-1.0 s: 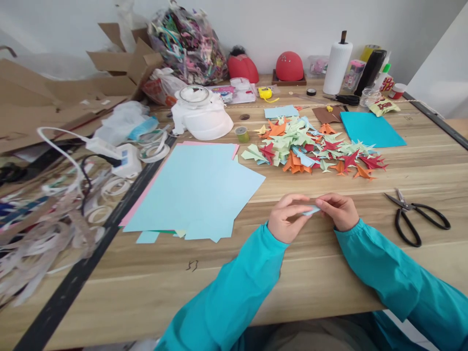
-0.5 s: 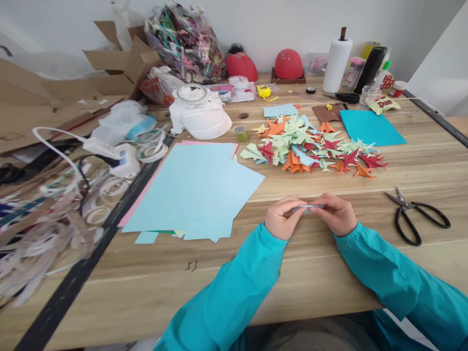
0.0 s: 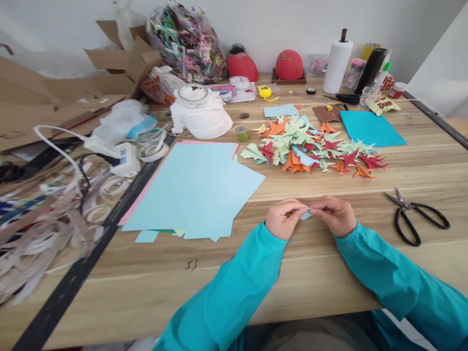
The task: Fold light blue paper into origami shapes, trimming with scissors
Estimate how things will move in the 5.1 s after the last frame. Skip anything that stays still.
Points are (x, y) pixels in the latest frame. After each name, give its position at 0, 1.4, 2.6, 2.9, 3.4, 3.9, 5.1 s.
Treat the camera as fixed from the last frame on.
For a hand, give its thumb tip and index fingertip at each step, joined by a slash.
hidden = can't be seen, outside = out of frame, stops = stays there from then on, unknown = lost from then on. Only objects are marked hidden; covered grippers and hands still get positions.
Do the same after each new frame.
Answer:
small folded light blue origami paper: (306, 214) (306, 213) (303, 202) (302, 195) (306, 198) (305, 198) (307, 202)
left hand: (308, 210)/(310, 210) (310, 212)/(310, 214) (302, 204)/(297, 189) (300, 202)/(298, 189) (305, 209)/(306, 197) (303, 205)/(303, 195) (305, 209)/(303, 194)
right hand: (310, 211)/(309, 211) (310, 213)/(311, 211) (315, 204)/(308, 198) (312, 211)/(305, 203) (309, 213)/(302, 206) (309, 213)/(305, 208) (315, 205)/(308, 192)

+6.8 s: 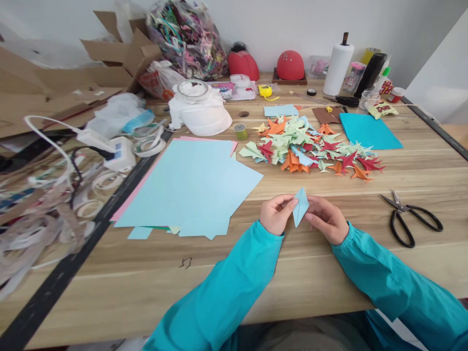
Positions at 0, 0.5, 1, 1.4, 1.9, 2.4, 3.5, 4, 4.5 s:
small folded light blue origami paper: (301, 206) (311, 205) (309, 208) (307, 210) (306, 209) (305, 215) (304, 219) (309, 211) (308, 212)
left hand: (300, 201)/(299, 197) (307, 209)/(307, 195) (303, 211)/(302, 192) (304, 211)/(306, 200) (307, 208)/(306, 204) (310, 209)/(307, 204) (304, 203)/(305, 208) (311, 208)/(308, 211) (310, 208)/(304, 216)
right hand: (306, 216)/(302, 199) (316, 201)/(319, 179) (313, 202)/(312, 187) (310, 207)/(311, 196) (308, 208)/(308, 209) (305, 212)/(312, 219) (303, 217)/(312, 227) (307, 210)/(315, 221) (310, 208)/(316, 219)

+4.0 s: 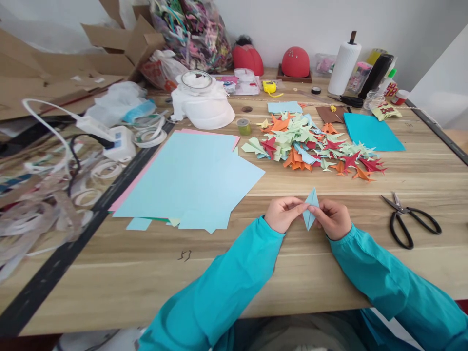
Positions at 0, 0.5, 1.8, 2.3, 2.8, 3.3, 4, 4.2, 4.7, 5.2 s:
small folded light blue origami paper: (311, 209) (310, 209) (308, 211) (302, 206) (302, 207) (300, 204) (300, 204) (303, 206) stops
left hand: (313, 206)/(309, 209) (312, 206)/(306, 214) (311, 205)/(310, 198) (302, 198)/(299, 197) (307, 205)/(303, 196) (305, 200)/(300, 198) (310, 208)/(298, 206) (311, 210)/(302, 207) (313, 211)/(299, 209) (314, 212)/(300, 212)
right hand: (309, 207)/(317, 219) (312, 206)/(318, 217) (310, 206)/(319, 218) (311, 209)/(312, 200) (312, 212)/(305, 211) (312, 215)/(304, 211) (311, 208)/(310, 209) (311, 207)/(313, 205) (313, 203)/(318, 205) (312, 204)/(318, 207)

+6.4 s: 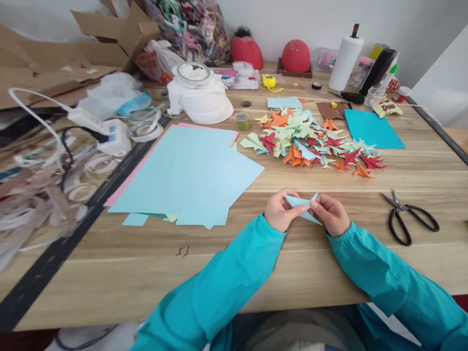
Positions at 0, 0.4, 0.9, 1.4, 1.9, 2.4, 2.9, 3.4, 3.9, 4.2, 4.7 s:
small folded light blue origami paper: (302, 206) (302, 206) (303, 206) (305, 208) (305, 206) (305, 195) (312, 197) (311, 203) (314, 205) (315, 209) (317, 208)
left hand: (310, 208)/(298, 200) (313, 209)/(298, 202) (311, 208)/(301, 199) (314, 210)/(305, 200) (313, 211)/(304, 196) (308, 203)/(297, 189) (311, 203)/(306, 195) (313, 207)/(309, 202) (309, 204)/(312, 194) (315, 214)/(319, 208) (314, 217)/(317, 212)
right hand: (311, 202)/(313, 212) (309, 206)/(313, 213) (314, 201)/(313, 212) (313, 201)/(312, 211) (312, 200)/(312, 213) (315, 198)/(312, 200) (309, 206)/(309, 199) (309, 206)/(312, 195) (316, 197)/(319, 199) (315, 201)/(319, 201) (313, 206)/(315, 202)

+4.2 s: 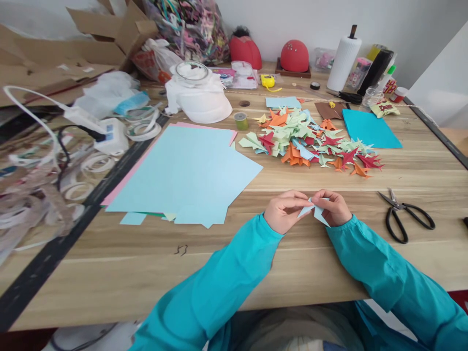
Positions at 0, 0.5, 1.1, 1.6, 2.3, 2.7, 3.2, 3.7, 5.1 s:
left hand: (313, 212)/(316, 206) (312, 215)/(314, 210) (309, 202)/(304, 203) (308, 201)/(300, 204) (307, 202)/(300, 201) (309, 202)/(300, 199) (311, 207)/(301, 200) (307, 205)/(307, 195) (308, 202)/(302, 196)
right hand: (312, 199)/(317, 200) (311, 205)/(313, 200) (308, 207)/(311, 202) (307, 207)/(309, 205) (302, 211)/(310, 205) stops

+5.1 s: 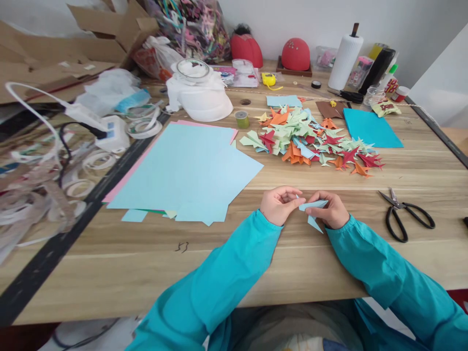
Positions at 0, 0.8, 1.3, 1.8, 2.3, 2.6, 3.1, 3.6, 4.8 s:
small folded light blue origami paper: (312, 208) (309, 204) (308, 194) (307, 195) (307, 195) (303, 190) (304, 191) (299, 193) (302, 198)
left hand: (309, 200)/(302, 194) (308, 200)/(304, 196) (308, 199)/(302, 192) (309, 202)/(305, 203) (311, 201)/(305, 203) (307, 197)/(299, 196) (309, 200)/(308, 190) (307, 197)/(302, 188) (306, 201)/(306, 194)
right hand: (305, 211)/(310, 206) (311, 201)/(309, 194) (306, 205)/(307, 205) (305, 208)/(310, 210) (306, 206)/(310, 209) (310, 198)/(312, 193) (311, 196)/(314, 192) (306, 207)/(304, 202) (307, 203)/(306, 200)

